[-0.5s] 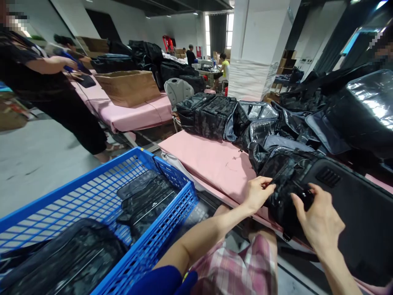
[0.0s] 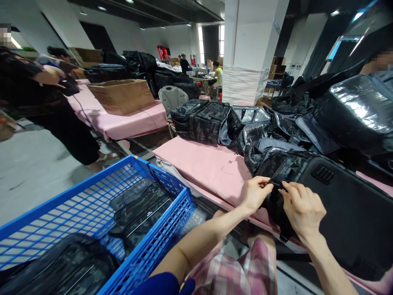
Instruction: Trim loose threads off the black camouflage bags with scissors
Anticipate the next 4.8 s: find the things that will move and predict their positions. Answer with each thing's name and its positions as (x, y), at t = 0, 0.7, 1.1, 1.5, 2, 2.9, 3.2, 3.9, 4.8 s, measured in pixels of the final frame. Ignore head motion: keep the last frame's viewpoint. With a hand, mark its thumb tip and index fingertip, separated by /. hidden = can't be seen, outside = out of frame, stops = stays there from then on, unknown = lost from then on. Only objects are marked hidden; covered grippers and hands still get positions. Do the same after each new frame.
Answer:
black camouflage cooler bag: (325, 203) (330, 205) (341, 211) (355, 217) (365, 221) (362, 222) (361, 220) (364, 221) (357, 213)
small black thread snips: (279, 185) (325, 178) (323, 236) (310, 228) (332, 234) (347, 248) (364, 251) (348, 241) outside
left hand: (271, 186)/(272, 182) (273, 185)/(268, 181) (280, 185)/(271, 181) (299, 193)/(288, 188) (328, 209)/(311, 200) (328, 214)/(313, 206) (327, 212)/(314, 205) (324, 212)/(312, 204) (310, 193)/(297, 183)
right hand: (283, 188)/(283, 183) (316, 174)/(327, 167) (311, 222)/(306, 226) (301, 222)/(299, 226) (341, 233)/(328, 226) (349, 236)/(341, 240) (354, 248)/(366, 240) (350, 241)/(352, 236) outside

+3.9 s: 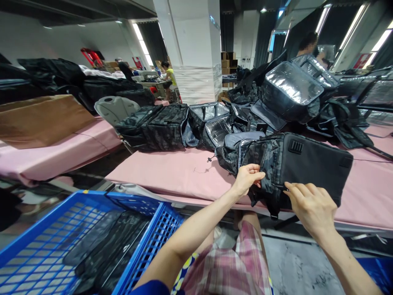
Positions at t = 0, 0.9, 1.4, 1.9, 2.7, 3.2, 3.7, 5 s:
black camouflage cooler bag: (291, 170) (291, 167) (263, 177) (253, 187) (264, 187) (266, 188) (252, 198) (247, 199)
small black thread snips: (286, 189) (350, 218) (336, 202) (319, 210) (328, 187) (345, 193) (320, 193) (297, 179)
left hand: (267, 175)/(261, 172) (256, 164)/(249, 160) (222, 171)/(217, 167) (314, 178)/(314, 165) (329, 170)/(326, 174) (336, 183)/(336, 184) (276, 199)/(279, 196) (239, 191)/(240, 193)
right hand: (287, 189)/(287, 184) (341, 209)/(338, 208) (328, 195)/(325, 194) (307, 200)/(303, 195) (326, 187)/(326, 185) (342, 190)/(336, 189) (303, 189)/(305, 185) (287, 178)/(294, 171)

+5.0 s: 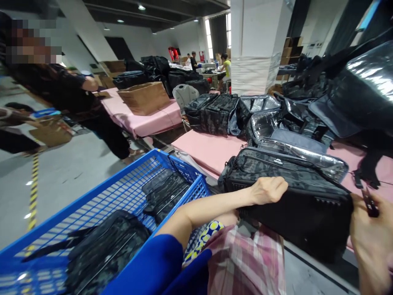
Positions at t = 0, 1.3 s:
small black thread snips: (370, 202) (302, 192)
left hand: (281, 188)/(280, 191) (289, 184)/(289, 184)
right hand: (353, 195)/(365, 192) (307, 196)/(310, 192)

